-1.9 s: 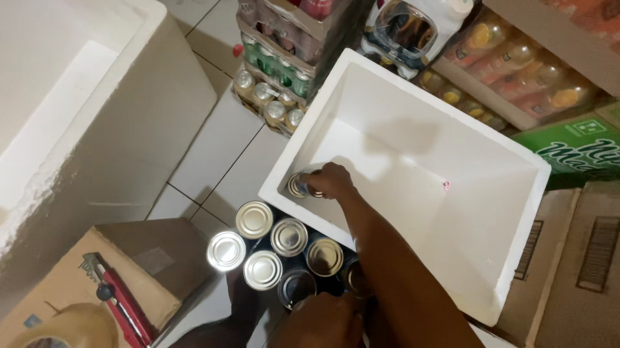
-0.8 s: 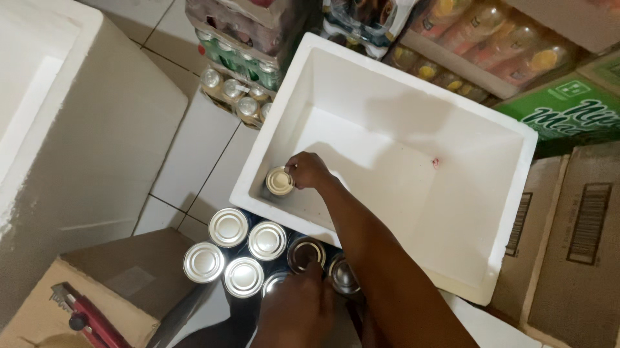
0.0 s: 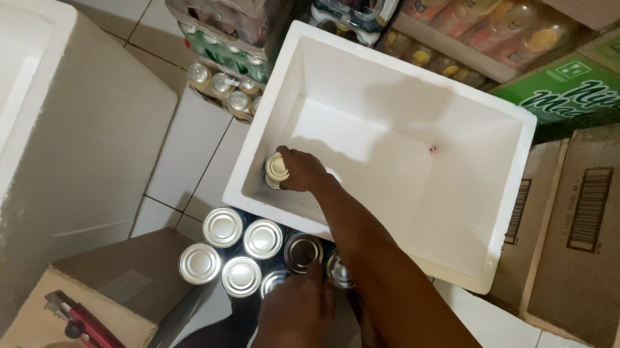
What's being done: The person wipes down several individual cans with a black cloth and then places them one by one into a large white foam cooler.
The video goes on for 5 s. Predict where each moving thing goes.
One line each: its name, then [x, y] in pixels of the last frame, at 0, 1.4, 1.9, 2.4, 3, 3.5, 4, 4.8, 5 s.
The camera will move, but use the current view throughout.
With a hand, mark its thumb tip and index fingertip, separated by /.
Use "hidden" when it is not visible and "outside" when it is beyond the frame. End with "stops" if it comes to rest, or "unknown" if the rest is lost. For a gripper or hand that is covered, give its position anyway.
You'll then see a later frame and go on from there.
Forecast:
left hand: [333, 289]/[319, 283] [343, 292]/[329, 285] [339, 295]/[329, 284] [337, 293]/[326, 290] [336, 295]/[326, 296] [340, 297]/[329, 287] [337, 301]/[329, 289] [339, 299]/[326, 292] [341, 301]/[327, 297]
right hand: [282, 194]/[280, 158] [286, 206]/[283, 172] [290, 200]/[280, 164] [288, 203]/[278, 167] [290, 205]/[279, 172] [295, 190]/[295, 166] [288, 196]/[283, 159] [275, 204]/[282, 173] [276, 205]/[282, 174]

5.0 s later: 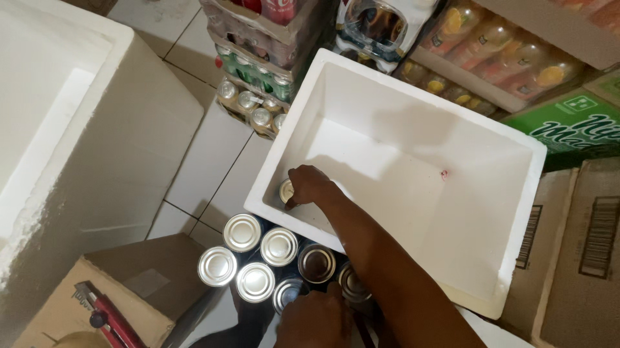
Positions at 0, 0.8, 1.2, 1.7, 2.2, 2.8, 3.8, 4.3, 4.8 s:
blue-labelled tin can with gold lid: hidden hidden hidden hidden [346, 289] [346, 289] [346, 289] [346, 289] [353, 301]
black cloth: hidden hidden hidden hidden outside outside outside [486, 346] outside
left hand: [350, 315]/[335, 310] [349, 308]/[334, 309] [345, 309]/[332, 313] [351, 314]/[341, 300] [341, 309]/[342, 303] [352, 336]/[352, 328] [307, 328]/[309, 325] [350, 301]/[346, 285] [356, 304]/[347, 288]
right hand: [288, 218]/[296, 189] [288, 186]/[300, 185] [284, 183]/[299, 183] [302, 163]/[313, 166] [332, 323]/[319, 301] outside [484, 318]/[481, 329] outside unknown

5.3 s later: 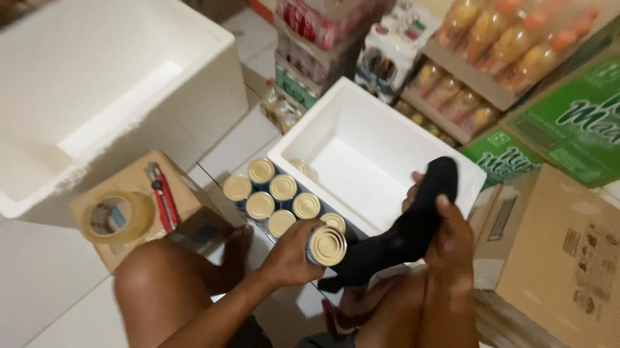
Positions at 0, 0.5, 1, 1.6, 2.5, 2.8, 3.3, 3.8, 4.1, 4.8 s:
blue-labelled tin can with gold lid: [325, 246] [300, 198] [290, 201] [310, 201] [309, 192] [321, 201] [306, 200] [311, 204] [316, 202] [313, 199]
black cloth: [402, 237] [346, 230] [311, 251] [313, 237] [317, 223] [321, 228] [313, 228] [320, 228] [319, 232] [312, 235]
left hand: [323, 273]/[325, 229] [310, 220]/[302, 175] [279, 176]/[302, 185] [314, 184]/[304, 190] [322, 187]/[309, 174] [324, 196]/[318, 187] [311, 184]/[299, 191] [301, 182]/[311, 191] [329, 201]/[315, 192] [310, 188]/[303, 178]
right hand: [443, 203]/[416, 183] [384, 192]/[375, 181] [308, 201]/[312, 174] [338, 196]/[321, 189] [334, 214]/[339, 188] [353, 201]/[328, 187] [321, 219]/[333, 188] [344, 210]/[332, 191] [335, 213]/[336, 186] [328, 219]/[323, 186]

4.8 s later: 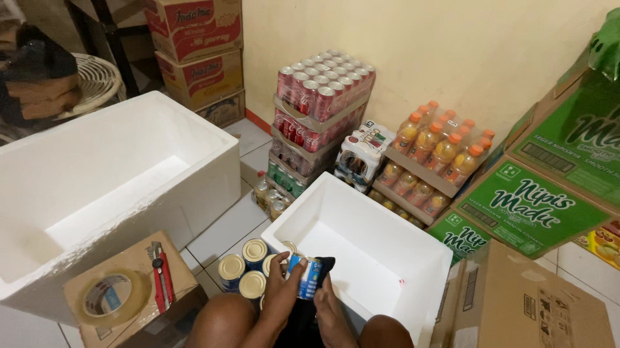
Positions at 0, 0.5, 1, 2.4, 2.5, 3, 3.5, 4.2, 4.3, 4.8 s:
black cloth: [305, 311] [311, 317] [309, 316] [307, 318] [309, 326] [310, 322] [310, 326] [309, 327] [308, 322] [310, 333]
left hand: [303, 265]/[295, 258] [321, 280]/[303, 266] [319, 280]/[312, 265] [315, 275]/[309, 264] [328, 290]/[309, 262] [316, 276]/[304, 261] [325, 286]/[315, 260] [326, 288]/[306, 254] [323, 281]/[301, 251] [327, 301]/[313, 267]
right hand: [321, 293]/[313, 264] [329, 287]/[317, 269] [343, 278]/[319, 279] [335, 287]/[316, 268] [340, 282]/[319, 271] [347, 282]/[321, 266] [341, 286]/[319, 269] [344, 275]/[318, 267] [344, 281]/[326, 265] [331, 285]/[321, 266]

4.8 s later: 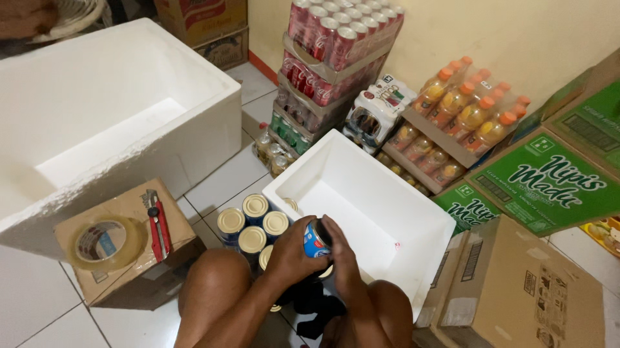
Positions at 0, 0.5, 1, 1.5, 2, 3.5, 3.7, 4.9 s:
blue-labelled tin can with gold lid: [315, 240] [304, 231] [301, 237] [309, 243] [302, 233] [297, 231] [300, 235] [308, 234]
left hand: [330, 262]/[318, 227] [315, 250]/[305, 215] [308, 262]/[304, 222] [323, 267]/[317, 231] [309, 252]/[304, 218] [301, 248]/[298, 216] [307, 253]/[304, 219] [325, 256]/[312, 223]
right hand: [336, 247]/[326, 227] [328, 250]/[320, 230] [331, 274]/[321, 233] [323, 269]/[327, 227] [319, 260]/[325, 230] [321, 263]/[318, 234] [317, 260]/[322, 227] [330, 260]/[343, 220]

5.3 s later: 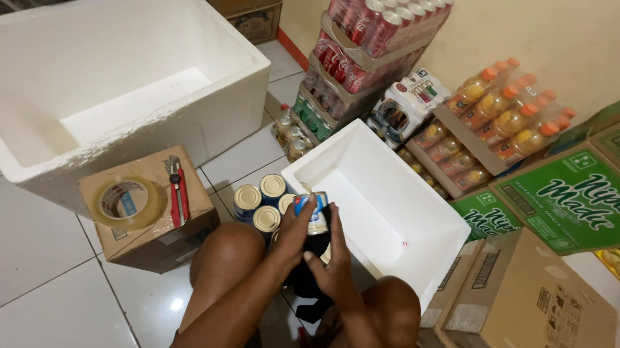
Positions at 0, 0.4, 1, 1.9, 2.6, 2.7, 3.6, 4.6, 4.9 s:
blue-labelled tin can with gold lid: [312, 213] [311, 209] [307, 210] [306, 214] [303, 206] [301, 204] [310, 210] stops
black cloth: [310, 269] [312, 267] [320, 246] [313, 256] [305, 264] [303, 264] [308, 262] [309, 252] [306, 262]
left hand: [314, 201]/[318, 207] [299, 194]/[310, 202] [306, 199]/[300, 207] [313, 202]/[313, 220] [302, 196]/[307, 207] [297, 193]/[304, 207] [306, 198]/[310, 226] [300, 197]/[313, 218] [301, 194]/[315, 203]
right hand: [310, 256]/[339, 215] [328, 248]/[340, 217] [360, 228]/[356, 238] [306, 264]/[325, 219] [309, 251]/[328, 220] [304, 261]/[320, 222] [307, 247]/[330, 215] [298, 263]/[308, 225] [302, 260]/[309, 230]

